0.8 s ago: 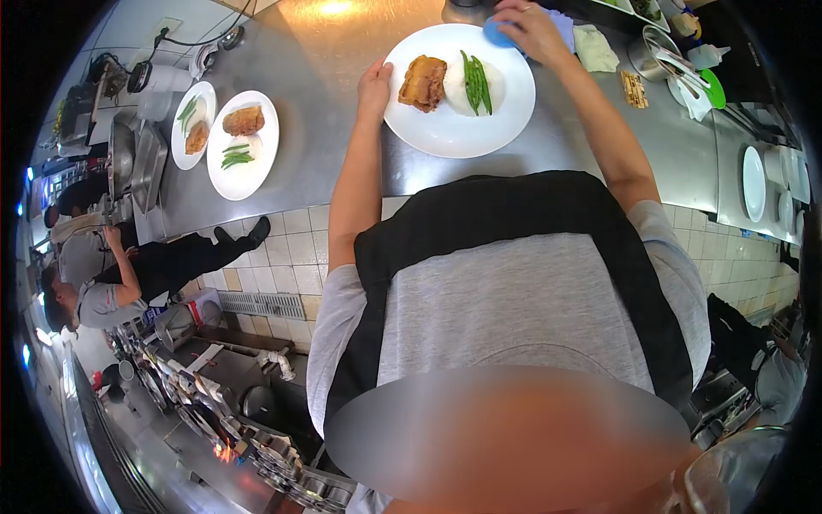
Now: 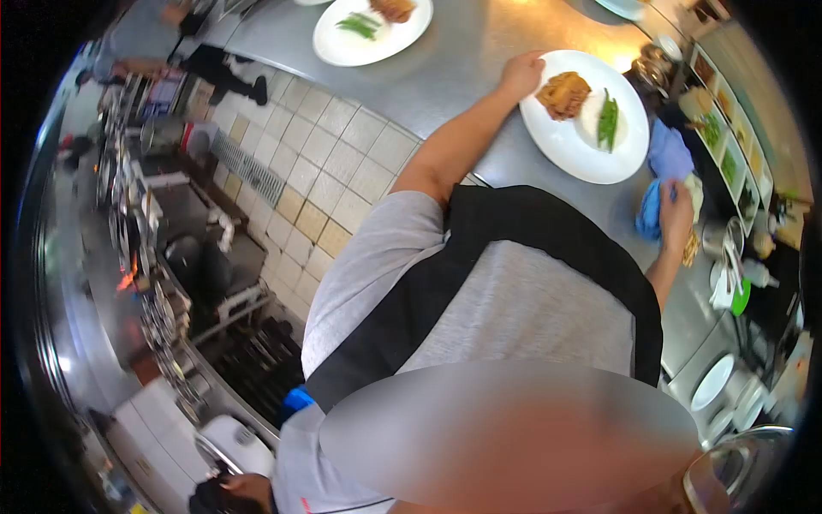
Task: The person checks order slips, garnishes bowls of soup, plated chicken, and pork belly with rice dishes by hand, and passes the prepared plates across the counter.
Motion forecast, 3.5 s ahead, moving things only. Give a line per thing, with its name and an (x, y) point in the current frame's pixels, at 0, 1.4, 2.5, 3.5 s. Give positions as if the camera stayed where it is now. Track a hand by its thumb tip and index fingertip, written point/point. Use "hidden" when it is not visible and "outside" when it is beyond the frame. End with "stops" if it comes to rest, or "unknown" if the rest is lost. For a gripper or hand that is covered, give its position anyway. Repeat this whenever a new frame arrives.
white plate with pork belly, rice and green beans: (584, 116) (468, 45) stops
white plate with sliced meat, rice and green beans: (372, 23) (376, 61) (346, 48) outside
bright blue cloth: (651, 209) (431, 30) (484, 53) (459, 8)
left hand: (544, 62)/(543, 56) (333, 65)/(332, 54) (333, 76)/(328, 68) outside
right hand: (666, 183)/(670, 179) (429, 39)/(422, 29) (469, 30)/(465, 25) outside

